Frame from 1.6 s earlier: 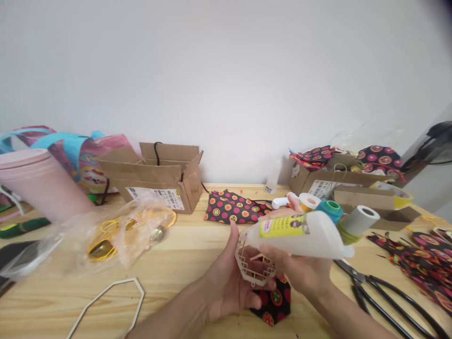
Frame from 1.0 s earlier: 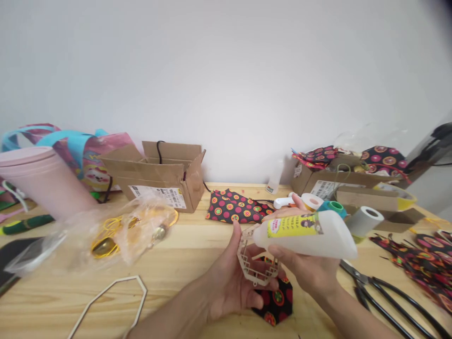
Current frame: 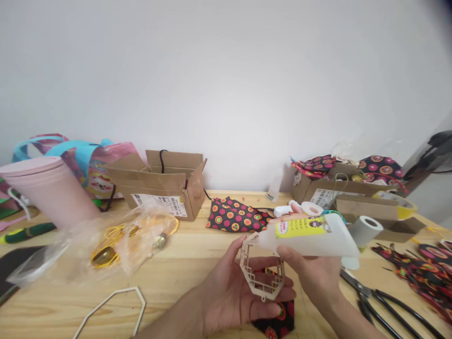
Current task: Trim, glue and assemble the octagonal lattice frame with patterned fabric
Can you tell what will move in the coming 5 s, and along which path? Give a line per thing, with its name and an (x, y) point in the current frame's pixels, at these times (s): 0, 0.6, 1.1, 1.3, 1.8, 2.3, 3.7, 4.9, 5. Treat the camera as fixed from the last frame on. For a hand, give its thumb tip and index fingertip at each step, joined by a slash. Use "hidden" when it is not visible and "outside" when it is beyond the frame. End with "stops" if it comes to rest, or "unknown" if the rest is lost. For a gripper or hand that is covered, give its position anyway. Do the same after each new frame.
octagonal wooden lattice frame: (262, 269) (262, 271) (260, 272) (259, 274) (262, 274) (259, 271) (241, 242) (248, 256) (248, 256)
glue bottle with yellow label: (307, 235) (303, 242) (298, 247) (296, 253) (301, 241) (297, 245) (341, 246) (339, 249) (338, 252)
left hand: (244, 234)/(286, 262) (249, 238)/(286, 263) (250, 238)/(283, 257) (249, 238)/(283, 257) (249, 238)/(289, 266) (251, 238)/(285, 259) (226, 226)/(256, 226) (237, 234)/(268, 244) (237, 233)/(268, 244)
right hand: (276, 240)/(290, 205) (270, 252)/(275, 227) (267, 263)/(269, 236) (265, 267)/(268, 238) (269, 250)/(276, 213) (268, 264)/(270, 216) (304, 239)/(311, 223) (302, 250)/(312, 220) (301, 253)/(310, 221)

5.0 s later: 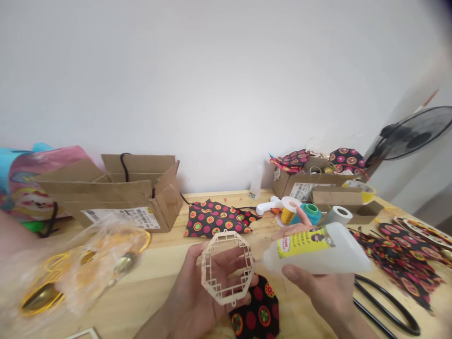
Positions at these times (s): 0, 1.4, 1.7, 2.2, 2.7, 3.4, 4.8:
glue bottle with yellow label: (315, 250) (311, 252) (310, 253) (309, 250) (317, 243) (314, 240) (307, 245)
right hand: (280, 258)/(287, 220) (275, 257)/(283, 220) (277, 257)/(281, 239) (277, 256)/(280, 224) (283, 244)/(288, 223) (286, 252)/(282, 224) (277, 255)/(283, 221)

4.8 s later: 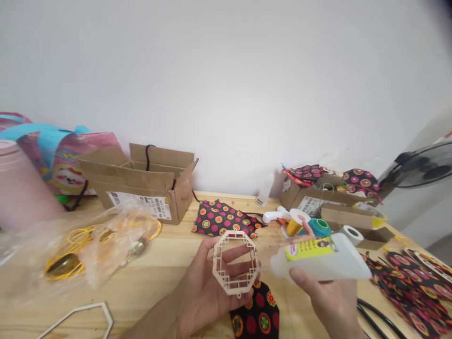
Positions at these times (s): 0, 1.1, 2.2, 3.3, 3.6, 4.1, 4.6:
octagonal wooden lattice frame: (236, 263) (237, 263) (237, 262) (222, 248) stops
glue bottle with yellow label: (319, 258) (314, 262) (309, 270) (306, 277) (306, 269) (302, 267) (306, 261)
left hand: (225, 239)/(252, 248) (227, 238)/(252, 246) (228, 239)/(252, 243) (210, 234)/(231, 227) (210, 235)/(230, 229) (212, 235)/(233, 229) (214, 234)/(234, 229)
right hand: (288, 262)/(295, 231) (286, 269)/(288, 238) (282, 278)/(288, 235) (265, 272)/(291, 237) (269, 266)/(293, 234) (270, 264)/(294, 235) (278, 256)/(288, 244)

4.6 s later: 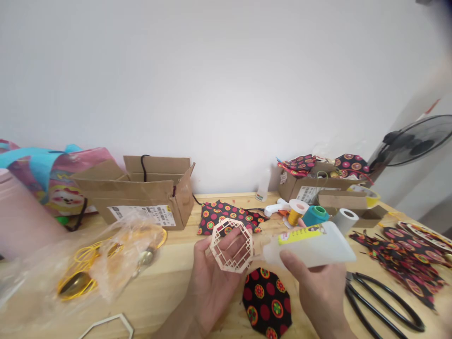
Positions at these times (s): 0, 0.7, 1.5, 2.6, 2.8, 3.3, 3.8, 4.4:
glue bottle with yellow label: (308, 246) (299, 252) (295, 261) (297, 266) (301, 262) (302, 267) (310, 252) (291, 274)
left hand: (219, 234)/(238, 227) (220, 234)/(240, 226) (225, 235)/(243, 228) (222, 234)/(242, 227) (222, 234)/(243, 228) (220, 235)/(244, 229) (220, 236)/(244, 229) (227, 236)/(255, 234)
right hand: (282, 245)/(290, 233) (275, 254)/(280, 222) (268, 269)/(278, 224) (264, 278)/(275, 240) (270, 268)/(282, 230) (272, 270)/(281, 240) (276, 258)/(292, 224) (254, 285)/(260, 254)

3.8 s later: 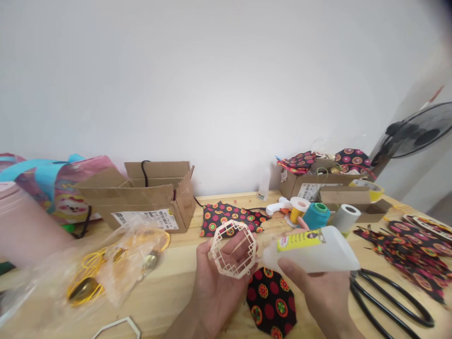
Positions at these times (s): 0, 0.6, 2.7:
octagonal wooden lattice frame: (234, 249) (238, 249) (248, 265)
glue bottle with yellow label: (309, 250) (291, 273) (312, 234)
left hand: (221, 237)/(244, 230) (227, 238)/(255, 234) (237, 246)/(264, 238)
right hand: (275, 258)/(291, 222) (254, 285)/(259, 254) (285, 231)/(281, 263)

